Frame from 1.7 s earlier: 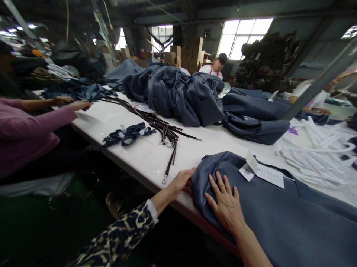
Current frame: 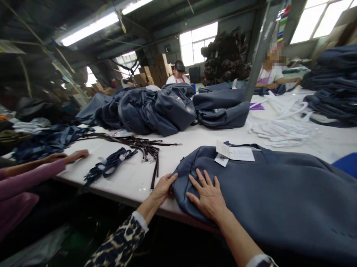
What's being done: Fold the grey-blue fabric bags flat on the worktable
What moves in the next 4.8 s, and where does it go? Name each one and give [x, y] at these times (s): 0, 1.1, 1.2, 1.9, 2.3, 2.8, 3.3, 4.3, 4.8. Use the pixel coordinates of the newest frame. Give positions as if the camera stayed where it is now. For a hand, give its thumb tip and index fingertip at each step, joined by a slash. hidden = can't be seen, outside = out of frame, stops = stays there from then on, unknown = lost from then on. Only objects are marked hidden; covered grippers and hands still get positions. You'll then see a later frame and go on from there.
grey-blue fabric bag with paper tags: [262, 193] [253, 192] [262, 193] [274, 199] [285, 210] [275, 197] [254, 188] [234, 185] [236, 193]
left hand: [177, 174]/[177, 179] [233, 185]/[234, 175] [254, 197]/[258, 184] [246, 207]/[260, 198] outside/[327, 240] [304, 256]/[329, 248] [302, 250]/[328, 244] [261, 198]/[266, 195] [257, 201]/[266, 187]
right hand: [186, 194]/[188, 176] [307, 217]/[311, 198] [308, 217]/[312, 199] outside outside outside outside [337, 251]/[312, 248] outside

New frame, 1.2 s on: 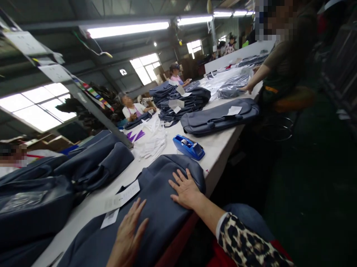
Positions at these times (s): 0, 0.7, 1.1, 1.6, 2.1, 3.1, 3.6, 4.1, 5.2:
grey-blue fabric bag with paper tags: [142, 214] [144, 213] [142, 219] [135, 216] [118, 229] [104, 247] [111, 250] [122, 234] [128, 219]
left hand: [141, 223]/[142, 206] [147, 235]/[152, 213] [181, 233]/[173, 203] [172, 228]/[174, 207] [168, 228]/[171, 207] [135, 224]/[143, 213] [147, 221]/[145, 204] unknown
right hand: [169, 197]/[169, 181] [196, 199]/[198, 200] [194, 206]/[197, 207] [194, 183]/[195, 189] [185, 193]/[189, 186] [170, 209]/[172, 217] [184, 218]/[179, 221] [181, 225]/[188, 216] [182, 182]/[187, 179]

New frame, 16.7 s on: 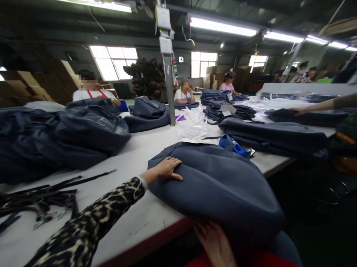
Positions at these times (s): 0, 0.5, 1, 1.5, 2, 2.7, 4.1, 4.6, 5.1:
grey-blue fabric bag with clear pocket: [215, 185] [174, 174] [166, 172] [167, 169] [180, 168] [178, 172] [167, 168] [173, 176] [181, 177]
left hand: [184, 182]/[184, 166] [150, 165]/[141, 163] [143, 168]/[130, 169] [172, 186]/[170, 186] [147, 188]/[139, 175] [127, 184]/[116, 183] [129, 199]/[135, 197] [113, 203]/[121, 203] [101, 214]/[103, 213]
right hand: [214, 224]/[212, 225] [195, 191]/[192, 193] [190, 178]/[184, 154] [185, 170]/[185, 166] [191, 171]/[195, 172] [163, 186]/[158, 180] [154, 197]/[135, 196] [156, 205]/[136, 203] [158, 210]/[140, 206]

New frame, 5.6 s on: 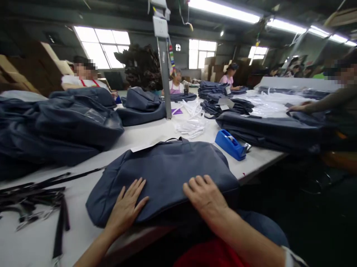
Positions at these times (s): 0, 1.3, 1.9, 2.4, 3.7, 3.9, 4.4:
grey-blue fabric bag with clear pocket: [165, 178] [159, 181] [150, 173] [152, 173] [152, 168] [150, 171] [157, 178]
left hand: [145, 199]/[145, 183] [175, 206]/[186, 191] [174, 191]/[184, 179] [178, 184]/[183, 173] [194, 168]/[188, 165] [202, 168]/[195, 164] [202, 182]/[191, 181]
right hand: [188, 201]/[184, 189] [220, 172]/[222, 166] [206, 146]/[209, 147] [213, 175]/[210, 166] [207, 191]/[200, 184] [202, 193]/[195, 187] [204, 160]/[207, 155]

